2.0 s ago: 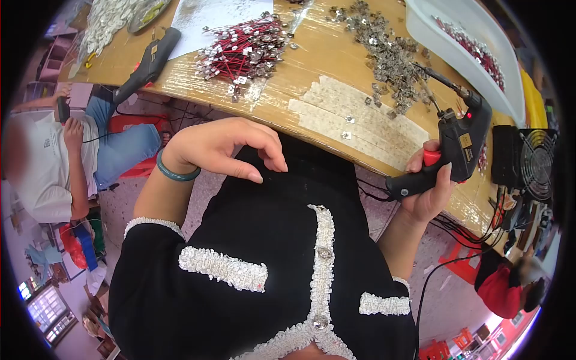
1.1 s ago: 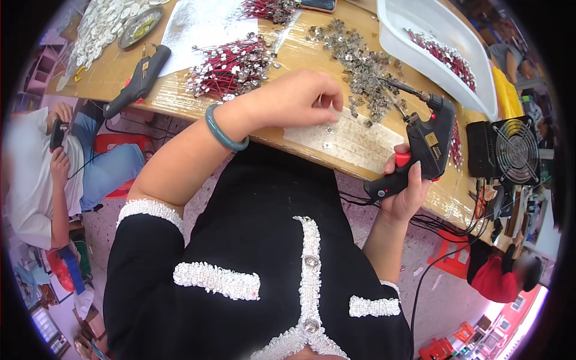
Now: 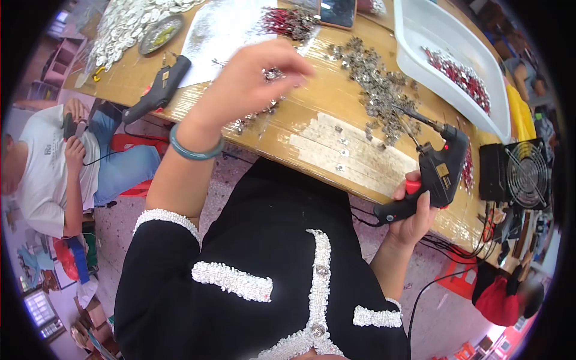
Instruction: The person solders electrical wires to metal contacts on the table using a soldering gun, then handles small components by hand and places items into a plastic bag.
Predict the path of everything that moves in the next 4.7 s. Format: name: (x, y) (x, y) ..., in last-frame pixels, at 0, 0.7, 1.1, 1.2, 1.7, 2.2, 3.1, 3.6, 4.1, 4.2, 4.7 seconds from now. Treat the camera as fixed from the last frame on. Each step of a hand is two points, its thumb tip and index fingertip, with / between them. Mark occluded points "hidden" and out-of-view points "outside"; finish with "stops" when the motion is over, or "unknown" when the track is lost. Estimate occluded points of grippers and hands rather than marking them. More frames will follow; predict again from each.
black soldering gun with red trigger: (440, 175) (436, 174) (437, 171) (437, 171) (436, 172) (417, 159) (411, 172) (410, 179) (400, 176) (395, 179) (382, 177)
thin red wire with metal end: hidden hidden (303, 117) (303, 116) (306, 129) (336, 154) (329, 148) (319, 133) (327, 132) stops
left hand: (300, 80)/(304, 69) (274, 42)/(272, 38) (292, 114)/(297, 109) (288, 112)/(299, 108) (299, 127)/(305, 125) (326, 151)/(326, 151) (317, 146)/(316, 146) (318, 123)/(317, 118) stops
right hand: (427, 193)/(426, 171) (424, 189)/(424, 168) (426, 189)/(426, 166) (426, 188)/(426, 166) (425, 189)/(426, 168) (378, 184)/(399, 153) (372, 187)/(388, 165) (387, 196)/(395, 178) (376, 198)/(396, 178) (373, 202)/(393, 182) (365, 200)/(385, 184)

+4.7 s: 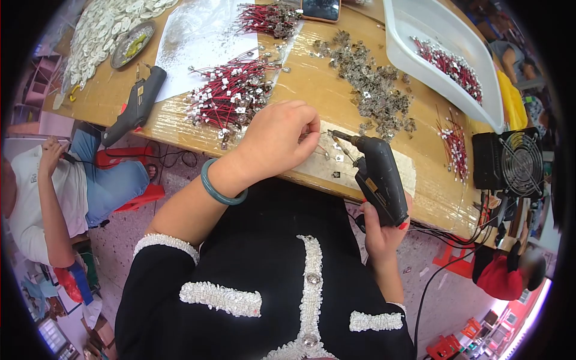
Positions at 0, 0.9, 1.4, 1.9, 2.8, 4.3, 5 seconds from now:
black soldering gun with red trigger: (380, 182) (375, 181) (389, 184) (427, 174) (434, 173) (396, 193) (382, 192)
right hand: (363, 206)/(383, 188) (362, 203)/(382, 187) (368, 207)/(386, 189) (412, 191)/(415, 174) (422, 193)/(422, 173) (380, 216)/(396, 197) (370, 215)/(389, 198)

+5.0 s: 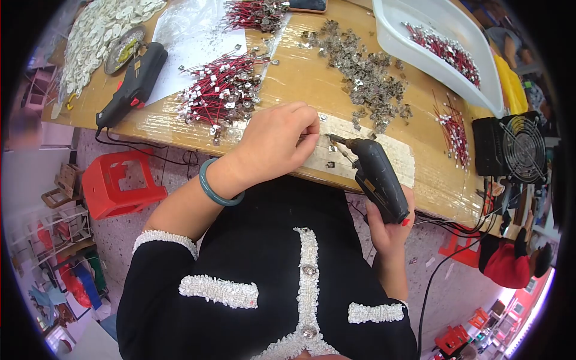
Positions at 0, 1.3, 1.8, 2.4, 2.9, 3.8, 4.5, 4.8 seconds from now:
black soldering gun with red trigger: (379, 180) (438, 154) (441, 157) (441, 153) (439, 148) (426, 173) (389, 192) (386, 192)
thin red wire with metal end: (319, 135) (326, 140) (301, 105) (246, 0) hidden hidden hidden hidden
thin red wire with metal end: hidden hidden hidden hidden (228, 50) (322, 139) (323, 145) (323, 146)
left hand: (311, 135)/(309, 132) (317, 143)/(316, 139) (304, 112)/(305, 101) (240, 2)/(236, 1) (228, 52)/(220, 50) (312, 140)/(316, 133) (314, 148)/(313, 146) (313, 148)/(312, 146)
right hand: (367, 204)/(386, 186) (428, 171)/(423, 155) (429, 175)/(427, 159) (430, 174)/(429, 153) (429, 170)/(427, 149) (412, 191)/(417, 166) (376, 216)/(391, 197) (375, 214)/(391, 196)

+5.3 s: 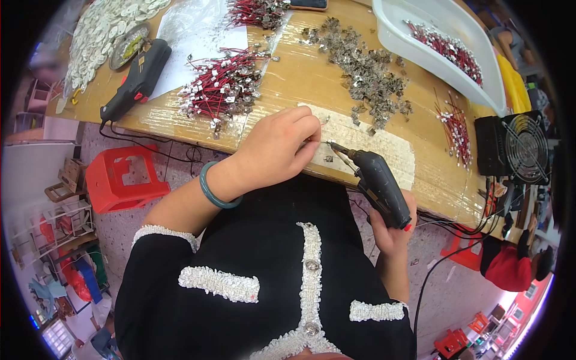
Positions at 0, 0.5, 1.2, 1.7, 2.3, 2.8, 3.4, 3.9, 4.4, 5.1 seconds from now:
black soldering gun with red trigger: (381, 188) (381, 187) (415, 184) (435, 144) (435, 149) (437, 151) (436, 153) (433, 153) stops
thin red wire with metal end: (321, 140) (321, 140) (322, 140) (309, 107) hidden hidden hidden hidden hidden hidden
thin red wire with metal end: hidden hidden hidden hidden hidden hidden hidden (227, 28) (289, 151) (331, 142)
left hand: (311, 142)/(311, 140) (312, 142)/(311, 139) (312, 142)/(310, 140) (301, 107)/(298, 104) (247, 33)/(232, 35) (236, 59)/(226, 59) (207, 31)/(214, 25) (213, 30)/(219, 23) (275, 129)/(285, 131) (334, 139)/(331, 129)
right hand: (372, 209)/(388, 191) (371, 208)/(388, 190) (399, 204)/(405, 179) (428, 167)/(425, 146) (425, 174)/(423, 152) (425, 176)/(425, 153) (425, 177)/(423, 155) (421, 175)/(421, 155) (418, 175)/(419, 154) (416, 178)/(417, 157)

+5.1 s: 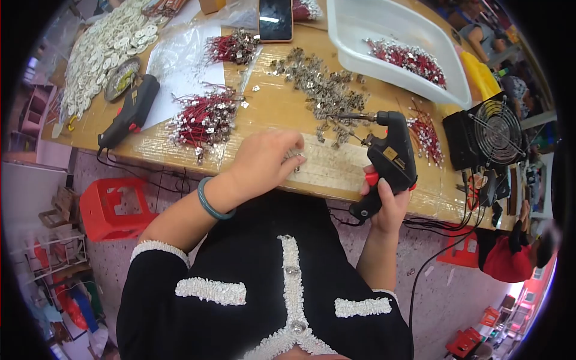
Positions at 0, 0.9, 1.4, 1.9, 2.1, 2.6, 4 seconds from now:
black soldering gun with red trigger: (392, 158) (388, 157) (366, 185) (361, 183) (360, 182) (359, 182) (388, 168)
thin red wire with metal end: (297, 158) (279, 177) (283, 165) stops
small square metal contact: (297, 168) (300, 156) (300, 156) (300, 156) (300, 156) (300, 156) (304, 159)
left hand: (299, 155)/(296, 147) (278, 167)/(281, 160) (278, 162)/(278, 159) stops
right hand: (380, 180)/(379, 162) (377, 182)/(379, 160) (356, 211)/(368, 187) (353, 207)/(363, 188) (353, 206)/(363, 188) (352, 208)/(361, 189) (380, 187)/(378, 171)

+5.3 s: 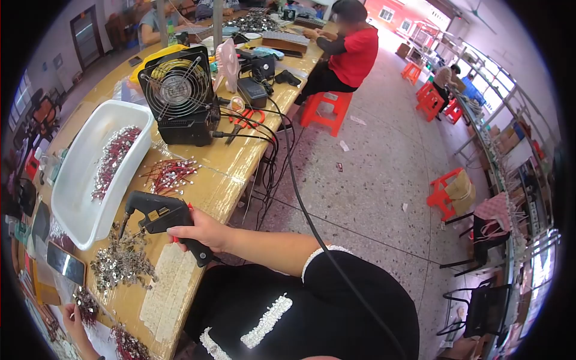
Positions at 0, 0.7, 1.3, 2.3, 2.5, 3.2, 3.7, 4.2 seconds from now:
black soldering gun with red trigger: (166, 214) (165, 218) (183, 201) (180, 210) (177, 209) (171, 237) (180, 205) (184, 205)
pile of small metal contacts: (122, 259) (122, 259) (122, 259) (112, 256) (108, 268) stops
left hand: (75, 307)/(75, 309) (85, 323)/(80, 321) (153, 351)/(145, 348) (126, 277)/(119, 268) (142, 301)/(132, 289) (206, 292)/(191, 284) (112, 254)/(95, 242) (79, 218)/(73, 220)
right hand: (170, 231)/(169, 227) (173, 235)/(165, 227) (195, 207)/(189, 212) (197, 208)/(195, 210) (191, 213)/(188, 207) (180, 261)/(175, 244) (196, 221)/(190, 211) (198, 220)/(195, 212)

